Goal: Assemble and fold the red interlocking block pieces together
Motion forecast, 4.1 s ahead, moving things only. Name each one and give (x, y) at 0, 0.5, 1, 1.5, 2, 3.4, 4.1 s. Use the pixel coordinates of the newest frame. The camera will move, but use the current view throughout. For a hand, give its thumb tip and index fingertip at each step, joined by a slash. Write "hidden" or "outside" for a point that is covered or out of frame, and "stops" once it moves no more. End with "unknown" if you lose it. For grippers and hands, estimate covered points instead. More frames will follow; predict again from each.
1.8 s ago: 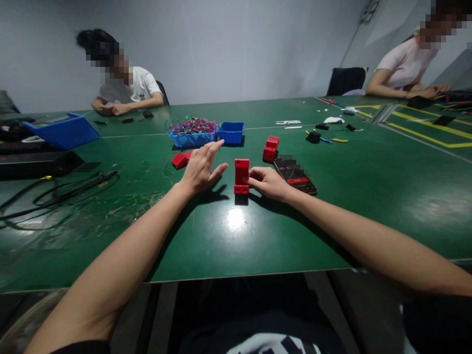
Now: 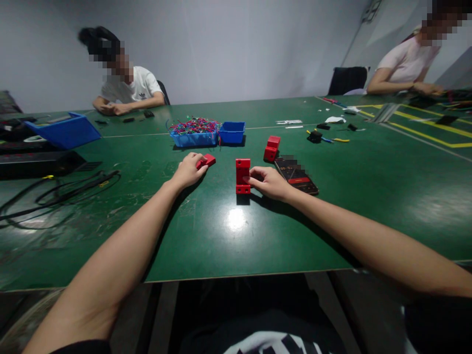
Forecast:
red U-shaped block: (243, 177) (243, 177) (243, 179) (242, 179) (242, 177) (241, 166) (245, 178)
flat red block piece: (209, 159) (256, 177) (255, 177) (255, 177) (255, 177) hidden hidden
flat red block piece: (201, 163) (229, 177) (225, 170) (234, 177) stops
left hand: (208, 167)/(207, 162) (237, 180)/(242, 170) (225, 168)/(222, 168) (247, 203)/(244, 157) (250, 200)/(244, 160) (247, 189)/(233, 149) (251, 189)/(248, 173)
right hand: (245, 179)/(246, 182) (245, 181)/(248, 182) (245, 183)/(250, 185) (245, 182)/(249, 183) (245, 180)/(245, 179) (242, 183)/(248, 165) (253, 165)/(260, 155)

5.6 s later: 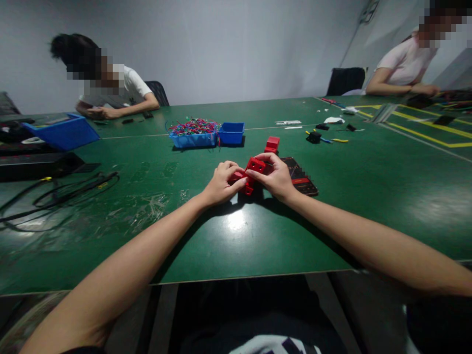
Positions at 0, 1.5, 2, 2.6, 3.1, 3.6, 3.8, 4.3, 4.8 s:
red U-shaped block: (253, 175) (250, 178) (249, 177) (249, 178) (248, 178) (246, 178) (244, 175) (240, 172) (238, 173)
flat red block piece: hidden hidden hidden hidden hidden hidden hidden (251, 175) (254, 165)
left hand: (246, 181)/(245, 175) (242, 176)/(242, 181) (241, 175)/(241, 181) (240, 174)/(241, 181) (248, 186)/(243, 160) (247, 197)/(242, 160) (245, 195)/(239, 159) (242, 193)/(237, 157) (241, 193)/(235, 157)
right hand: (247, 172)/(255, 160) (249, 174)/(243, 161) (247, 175)/(242, 161) (247, 175)/(243, 160) (247, 175)/(243, 160) (249, 172)/(242, 159) (251, 174)/(243, 158) (250, 182)/(247, 164) (254, 165)/(256, 162)

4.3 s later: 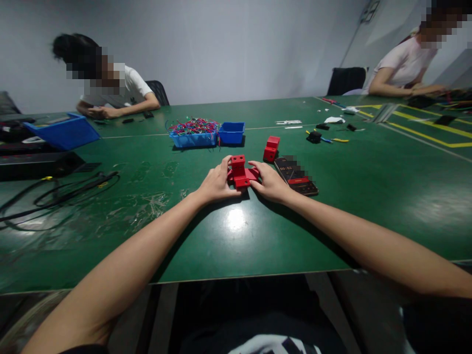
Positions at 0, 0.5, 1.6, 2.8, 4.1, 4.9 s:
flat red block piece: (251, 175) (253, 164) (258, 164) (263, 168) (257, 165) (261, 163)
right hand: (250, 181)/(247, 164) (254, 165)/(256, 162) (255, 172)/(258, 164) (266, 150)/(263, 163) (254, 156)/(257, 164) (250, 164)/(254, 163)

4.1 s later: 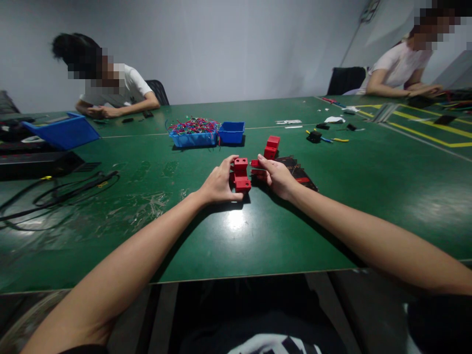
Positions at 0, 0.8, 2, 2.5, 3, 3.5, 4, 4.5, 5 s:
right hand: (255, 155)/(257, 163) (251, 163)/(254, 162) (256, 172)/(257, 163) (252, 162)/(255, 164) (254, 165)/(259, 162) (256, 159)/(262, 163) (260, 155)/(268, 164) (255, 165)/(268, 172) (251, 167)/(253, 178)

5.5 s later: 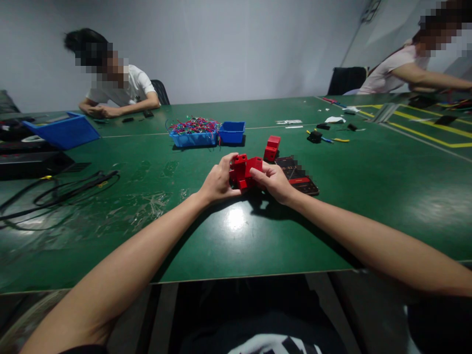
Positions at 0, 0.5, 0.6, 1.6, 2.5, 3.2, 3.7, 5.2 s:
right hand: (250, 171)/(246, 178) (255, 164)/(257, 179) (256, 164)/(258, 178) (256, 164)/(257, 176) (252, 164)/(254, 178) (252, 164)/(254, 177) (250, 166)/(253, 158) (251, 181)/(250, 171)

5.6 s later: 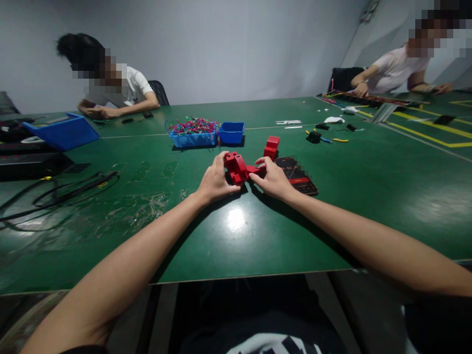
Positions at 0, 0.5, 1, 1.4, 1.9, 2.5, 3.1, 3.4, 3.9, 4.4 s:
flat red block piece: (253, 170) (257, 162) (266, 168) (260, 166) (265, 164) (263, 164) stops
right hand: (250, 174)/(255, 165) (262, 158)/(261, 160) (267, 156)/(265, 162) (259, 151)/(260, 163) (251, 172)/(260, 162) (250, 173)/(260, 159) (254, 174)/(257, 164) (257, 177)/(257, 167) (260, 172)/(261, 162) (266, 163)/(259, 158)

